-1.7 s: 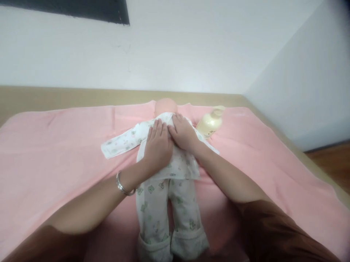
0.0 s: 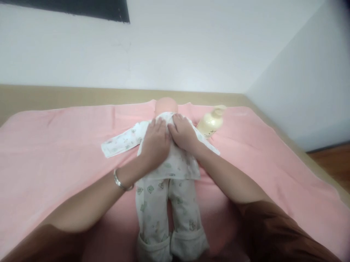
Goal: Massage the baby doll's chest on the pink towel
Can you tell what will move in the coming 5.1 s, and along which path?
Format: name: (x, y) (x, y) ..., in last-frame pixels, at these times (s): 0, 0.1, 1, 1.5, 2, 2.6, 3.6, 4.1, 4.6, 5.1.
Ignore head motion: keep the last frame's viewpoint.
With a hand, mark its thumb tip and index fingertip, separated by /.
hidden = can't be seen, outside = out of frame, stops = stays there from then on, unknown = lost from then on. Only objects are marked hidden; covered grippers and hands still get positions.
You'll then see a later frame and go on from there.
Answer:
left hand: (166, 133)/(165, 122) (170, 138)/(170, 124) (158, 125)/(158, 117) (162, 130)/(162, 119) (163, 133)/(163, 125) (159, 125)/(160, 121) stops
right hand: (171, 124)/(171, 118) (172, 122)/(172, 118) (166, 128)/(167, 115) (167, 130)/(172, 119) (169, 125)/(172, 116) (167, 130)/(167, 121) (169, 128)/(165, 114) (170, 130)/(165, 116) (171, 129)/(164, 116) (182, 124)/(172, 110)

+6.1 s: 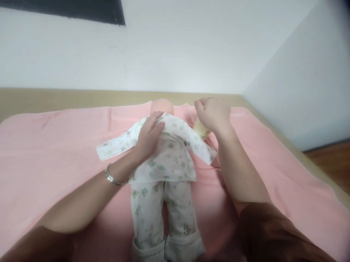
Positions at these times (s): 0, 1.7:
baby doll in white patterned pajamas: (163, 164) (155, 166)
left hand: (162, 123)/(164, 114) (120, 86)/(147, 78)
right hand: (200, 102)/(201, 115) (197, 104)/(200, 99)

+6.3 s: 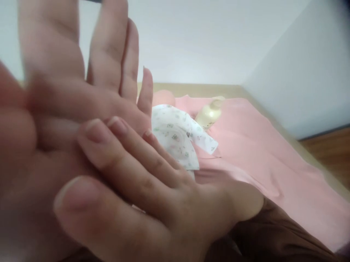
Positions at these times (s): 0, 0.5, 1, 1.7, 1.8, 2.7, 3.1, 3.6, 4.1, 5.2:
baby doll in white patterned pajamas: (171, 149) (171, 149) (171, 149) (163, 155) (163, 156) (167, 160) (166, 159) (164, 155) (164, 155) (161, 156)

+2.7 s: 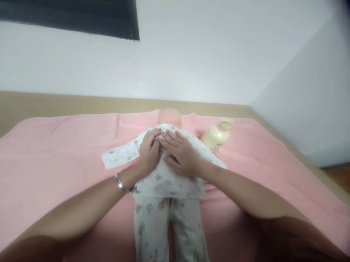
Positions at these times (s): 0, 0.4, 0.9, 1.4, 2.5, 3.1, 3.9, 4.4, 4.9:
baby doll in white patterned pajamas: (170, 178) (169, 178) (167, 173) (167, 173) (164, 174) (169, 172) (171, 177) (168, 172) (167, 172)
right hand: (165, 156)/(158, 141) (175, 155)/(166, 141) (179, 152)/(168, 142) (182, 152)/(171, 144) (192, 165)/(181, 155) (186, 155)/(179, 149) (166, 163)/(159, 150) (170, 145)/(169, 130) (172, 142)/(170, 130)

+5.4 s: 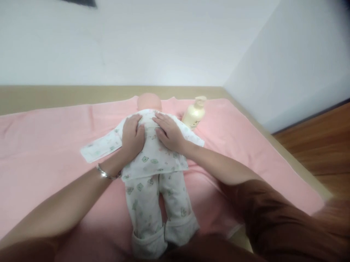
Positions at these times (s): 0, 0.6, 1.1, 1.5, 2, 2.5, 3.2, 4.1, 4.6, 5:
left hand: (141, 125)/(142, 117) (144, 129)/(144, 119) (144, 122)/(141, 115) (149, 131)/(147, 120) (145, 126)/(142, 118) (147, 129)/(146, 119) (146, 126)/(143, 116) (145, 125)/(143, 117) stops
right hand: (157, 129)/(151, 120) (155, 130)/(151, 117) (152, 139)/(150, 124) (152, 130)/(156, 115) (151, 128)/(151, 115) (152, 131)/(152, 118) (153, 133)/(154, 120) (155, 127)/(149, 112) (153, 132)/(146, 119) (151, 135)/(144, 124)

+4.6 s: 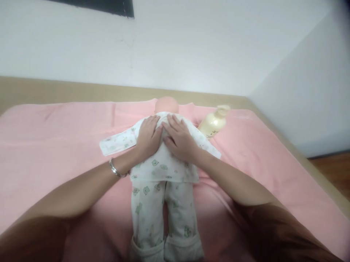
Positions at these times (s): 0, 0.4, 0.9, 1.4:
left hand: (160, 125)/(161, 119) (159, 126)/(162, 119) (154, 122)/(159, 118) (197, 82)/(209, 92)
right hand: (168, 135)/(162, 122) (166, 138)/(160, 126) (218, 96)/(221, 81) (206, 103)/(210, 97)

